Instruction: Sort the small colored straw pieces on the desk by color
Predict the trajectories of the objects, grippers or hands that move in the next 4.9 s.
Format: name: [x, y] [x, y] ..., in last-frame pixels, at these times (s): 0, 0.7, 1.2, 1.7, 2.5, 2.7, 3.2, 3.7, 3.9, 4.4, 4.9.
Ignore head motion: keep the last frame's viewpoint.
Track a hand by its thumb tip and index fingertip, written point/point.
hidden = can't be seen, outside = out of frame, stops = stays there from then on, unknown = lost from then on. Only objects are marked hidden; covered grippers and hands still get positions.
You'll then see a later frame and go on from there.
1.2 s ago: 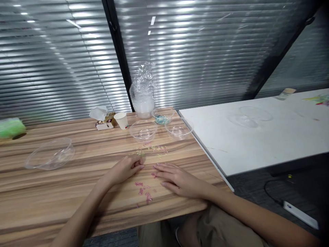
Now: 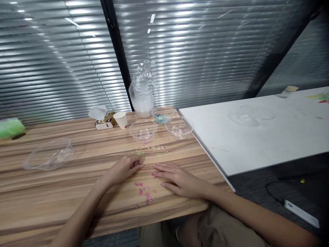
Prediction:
left hand: [143, 165]/[139, 168] [142, 162]/[139, 166] [141, 162]/[138, 165] [141, 162]/[138, 166] [129, 149]/[132, 146] [121, 150]/[128, 141] [125, 152]/[133, 150] [137, 157]/[141, 157] [138, 157]/[141, 155] [126, 153]/[136, 151] [121, 149]/[129, 147]

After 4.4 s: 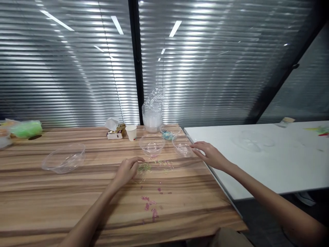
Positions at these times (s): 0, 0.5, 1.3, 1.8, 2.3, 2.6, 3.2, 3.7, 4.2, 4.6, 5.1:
left hand: [136, 163]/[144, 162] [132, 159]/[139, 158] [134, 159]/[140, 159] [134, 159]/[141, 159] [135, 160]/[142, 160] [137, 162]/[144, 162] [138, 163]/[145, 164] [140, 164]/[147, 164] [138, 161]/[142, 155] [146, 166]/[151, 162] [143, 164]/[147, 162]
right hand: [193, 150]/[189, 148] [170, 159]/[164, 157] [159, 164]/[156, 164] [158, 159]/[155, 161] [162, 161]/[160, 163] [168, 172]/[167, 173] [163, 186]/[162, 189] [155, 159]/[152, 160] [155, 157]/[153, 159] [156, 158]/[154, 159] [157, 156]/[156, 157]

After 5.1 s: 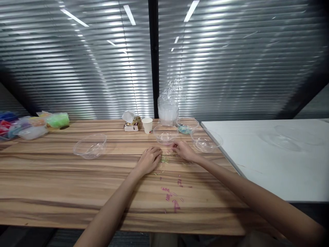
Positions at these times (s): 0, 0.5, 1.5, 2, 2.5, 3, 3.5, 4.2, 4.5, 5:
left hand: [161, 156]/[164, 154] [159, 154]/[162, 154] [156, 153]/[159, 146] [158, 154]/[164, 149] [158, 155]/[164, 149] [160, 154]/[164, 151] [158, 156]/[163, 150] [157, 155]/[162, 149] [158, 152]/[162, 148] [182, 179]/[188, 178]
right hand: [174, 149]/[172, 150] [175, 150]/[173, 151] [171, 151]/[168, 152] [171, 151]/[169, 153] [188, 164]/[184, 168] [191, 173]/[187, 177] [191, 178]/[188, 183] [191, 179]/[189, 183] [191, 180]/[188, 183] [190, 179]/[186, 181]

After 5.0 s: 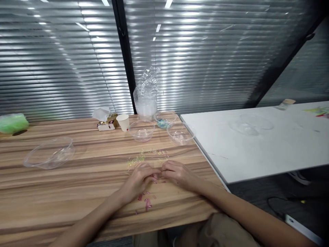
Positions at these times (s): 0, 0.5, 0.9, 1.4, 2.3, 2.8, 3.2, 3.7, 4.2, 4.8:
left hand: [156, 177]/[162, 175] [153, 169]/[156, 169] [145, 161]/[150, 156] [141, 157]/[145, 151] [140, 157]/[145, 150] [141, 157]/[145, 151] [148, 156]/[152, 150] [152, 152]/[153, 153] [150, 150]/[152, 152] [140, 164]/[140, 167]
right hand: [163, 176]/[160, 178] [165, 150]/[162, 151] [163, 151]/[162, 152] [164, 153]/[164, 153] [163, 154]/[162, 155] [162, 155]/[161, 155] [164, 153]/[162, 154] [165, 151]/[162, 151] [167, 149]/[163, 149] [167, 181]/[158, 184]

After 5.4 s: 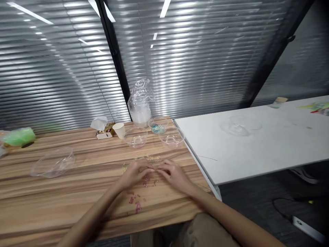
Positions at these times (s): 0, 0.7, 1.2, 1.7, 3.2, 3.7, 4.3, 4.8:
left hand: [154, 170]/[155, 173] [155, 179]/[161, 165] [152, 177]/[156, 163] [147, 169]/[152, 160] [144, 164]/[147, 158] stops
right hand: [159, 170]/[156, 171] [162, 158]/[160, 161] [161, 165]/[160, 168] [163, 158]/[162, 158] [159, 167]/[154, 160] stops

